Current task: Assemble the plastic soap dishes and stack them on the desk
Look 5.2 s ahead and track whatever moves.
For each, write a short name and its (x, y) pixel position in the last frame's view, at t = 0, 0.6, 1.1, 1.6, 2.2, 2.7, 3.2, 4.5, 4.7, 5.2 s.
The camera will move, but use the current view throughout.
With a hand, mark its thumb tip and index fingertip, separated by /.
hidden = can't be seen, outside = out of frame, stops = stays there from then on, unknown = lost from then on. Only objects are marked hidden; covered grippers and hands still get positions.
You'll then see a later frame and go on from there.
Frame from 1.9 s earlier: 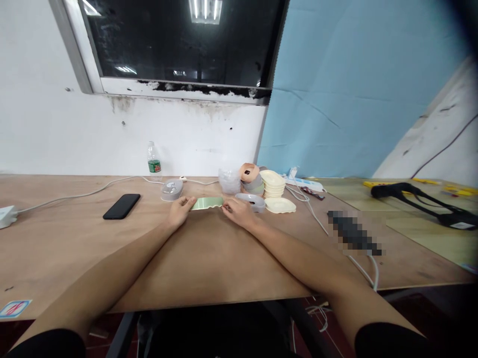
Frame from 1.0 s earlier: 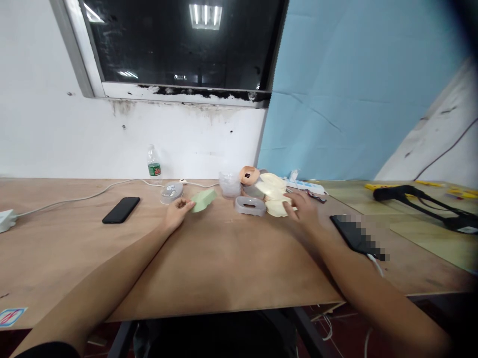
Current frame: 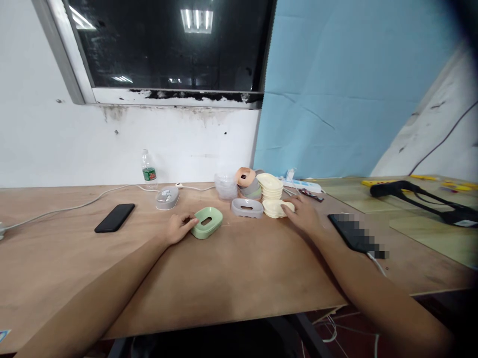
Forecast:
green soap dish insert: (207, 222) (209, 220) (245, 201) (245, 204) stops
gray soap dish insert: (167, 200) (167, 200) (169, 201) (178, 205) (189, 210) (187, 210) (193, 210) (200, 201) (189, 200) (204, 207)
cream soap dish base: hidden hidden hidden hidden hidden hidden hidden (209, 212) (221, 194) (290, 188)
clear plastic lid: (167, 195) (167, 195) (170, 197) (178, 200) (189, 205) (220, 223) (240, 174) (226, 180) stops
left hand: (198, 220)/(198, 222) (189, 212)/(192, 203) (172, 200)/(166, 199) unknown
right hand: (282, 205)/(280, 201) (225, 230)/(218, 227) (258, 206)/(255, 203) (255, 205)/(255, 204) (250, 205)/(250, 201) (239, 215)/(235, 210) (252, 180)/(254, 176) (225, 212)/(228, 213) (242, 202)/(245, 205) (304, 190)/(306, 185)

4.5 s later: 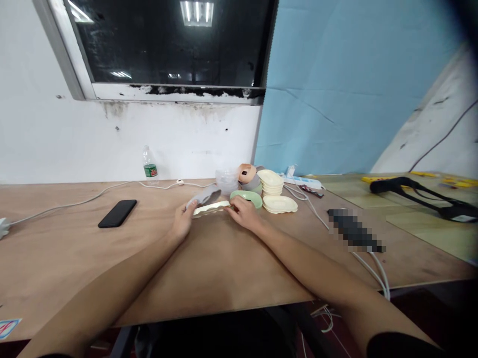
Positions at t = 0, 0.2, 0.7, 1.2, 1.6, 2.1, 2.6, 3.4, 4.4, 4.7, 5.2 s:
gray soap dish insert: (202, 197) (191, 196) (206, 203) (209, 206) (213, 209) (215, 213) (243, 197) stops
cream soap dish base: (211, 207) (223, 189) (291, 184) (278, 201) (277, 200) (282, 201) (282, 201) (282, 201) (273, 200) (276, 192) (216, 232)
left hand: (196, 200)/(200, 208) (189, 196)/(193, 203) (202, 208)/(200, 206) (206, 213)/(204, 209) (211, 219)/(207, 208) (212, 226)/(209, 204) (211, 225)/(210, 214) (209, 224)/(205, 215) (209, 224)/(205, 215) (209, 225)/(205, 215) (207, 220)/(207, 206)
right hand: (227, 207)/(229, 208) (243, 197)/(246, 200) (305, 185)/(307, 181) (285, 201)/(287, 197) (285, 190)/(286, 189) (226, 226)/(222, 216) (247, 204)/(249, 199) (230, 225)/(229, 221) (269, 204)/(274, 193) (274, 195)/(281, 186) (219, 242)/(216, 223)

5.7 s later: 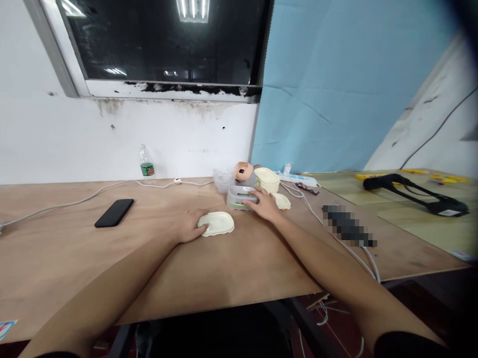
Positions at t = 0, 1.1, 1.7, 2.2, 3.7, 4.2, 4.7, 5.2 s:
gray soap dish insert: (242, 195) (216, 220) (215, 216) (209, 209) (208, 209) (208, 210) (208, 209) (168, 194)
cream soap dish base: (216, 223) (218, 233) (220, 225) (214, 218) (211, 221) (211, 220) (212, 219) hidden
clear plastic lid: (224, 174) (224, 174) (224, 174) (223, 172) (207, 205) (208, 206) (208, 205) (168, 191)
left hand: (208, 225)/(210, 213) (214, 233)/(209, 207) (211, 228)/(206, 206) (205, 218)/(197, 201) (206, 212)/(197, 203) (205, 215)/(198, 199) (205, 216)/(197, 199) (169, 198)/(153, 192)
right hand: (245, 200)/(248, 193) (228, 238)/(218, 218) (229, 178)/(225, 170) (231, 171)/(229, 166) (217, 206)/(216, 197) (218, 206)/(217, 198) (228, 201)/(226, 195) (257, 187)/(255, 181)

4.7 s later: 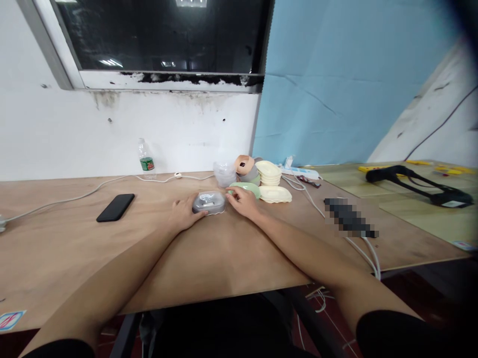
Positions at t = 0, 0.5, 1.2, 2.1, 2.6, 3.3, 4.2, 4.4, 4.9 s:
green soap dish insert: (246, 188) (246, 188) (246, 188) (246, 188) (246, 188) (246, 188) (239, 190) (233, 186) (204, 207)
gray soap dish insert: (209, 203) (169, 189) (170, 188) (152, 189) (145, 198) stops
cream soap dish base: (275, 194) (275, 194) (269, 194) (269, 193) (250, 201) (214, 216) (205, 214) (205, 214) (202, 222)
clear plastic lid: (209, 199) (169, 186) (170, 184) (152, 186) (145, 193) stops
left hand: (206, 210)/(198, 194) (169, 193)/(154, 187) (171, 195)/(165, 186) (160, 193)/(154, 185) (191, 206)/(191, 201) (201, 215)/(202, 197) (196, 202)/(194, 199) (197, 204)/(196, 193) (203, 220)/(201, 199)
right hand: (229, 195)/(226, 189) (258, 180)/(256, 175) (275, 179)/(279, 175) (274, 183)/(285, 174) unknown

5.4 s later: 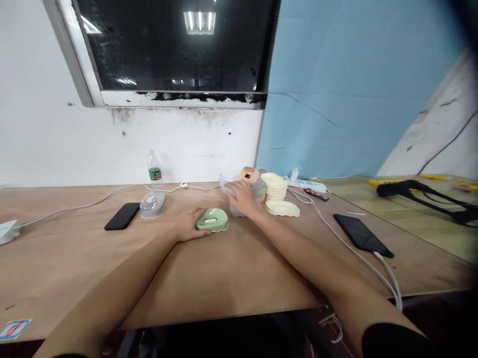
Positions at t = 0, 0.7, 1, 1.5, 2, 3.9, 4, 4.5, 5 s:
green soap dish insert: (212, 220) (209, 218) (209, 218) (209, 218) (199, 206) (174, 209) stops
gray soap dish insert: (238, 210) (238, 210) (238, 210) (238, 210) (238, 210) (231, 207) (229, 206) (229, 207) (220, 223)
cream soap dish base: (283, 208) (283, 208) (283, 208) (283, 208) (283, 208) (261, 224) (248, 231) (224, 235) (221, 236)
clear plastic lid: (228, 186) (208, 202) (208, 210) (209, 213) (199, 202) (175, 203) stops
left hand: (210, 233)/(209, 209) (198, 209)/(192, 192) (196, 205)/(194, 203) (200, 209)/(195, 213) (200, 217)/(192, 197) (214, 232)/(214, 210) (215, 233)/(214, 208) (221, 242)/(222, 216) (213, 229)/(213, 206)
right hand: (226, 194)/(223, 188) (225, 202)/(224, 192) (218, 208)/(224, 212) (220, 204)/(225, 218) (220, 206)/(225, 219) (245, 217)/(244, 207) (240, 211)/(239, 210) (234, 217)/(234, 209) (231, 236)/(232, 228)

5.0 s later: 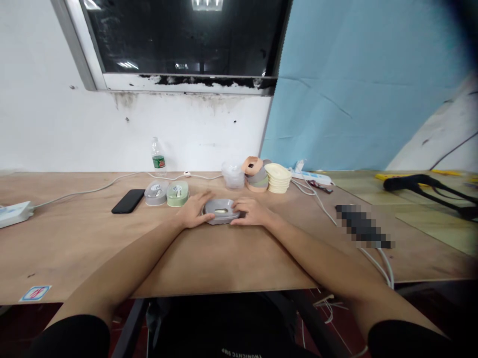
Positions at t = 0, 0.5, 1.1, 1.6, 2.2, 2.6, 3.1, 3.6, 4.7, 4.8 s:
clear plastic lid: (233, 170) (233, 170) (231, 171) (231, 171) (228, 170) (231, 165) (218, 197) stops
left hand: (215, 216)/(215, 194) (214, 216)/(213, 198) (215, 211)/(211, 197) (220, 219)/(216, 193) (218, 216)/(214, 196) (217, 214)/(210, 196) (215, 216)/(210, 199) (206, 199)/(204, 186) (215, 221)/(214, 195) (215, 219)/(215, 194)
right hand: (231, 223)/(232, 216) (230, 209)/(229, 205) (230, 178)/(232, 171) (233, 179)/(233, 175) (235, 181)/(237, 177) (237, 177)/(241, 177) (228, 201)/(229, 199) (230, 199)/(230, 190) (228, 195)/(230, 205) (229, 193)/(230, 202)

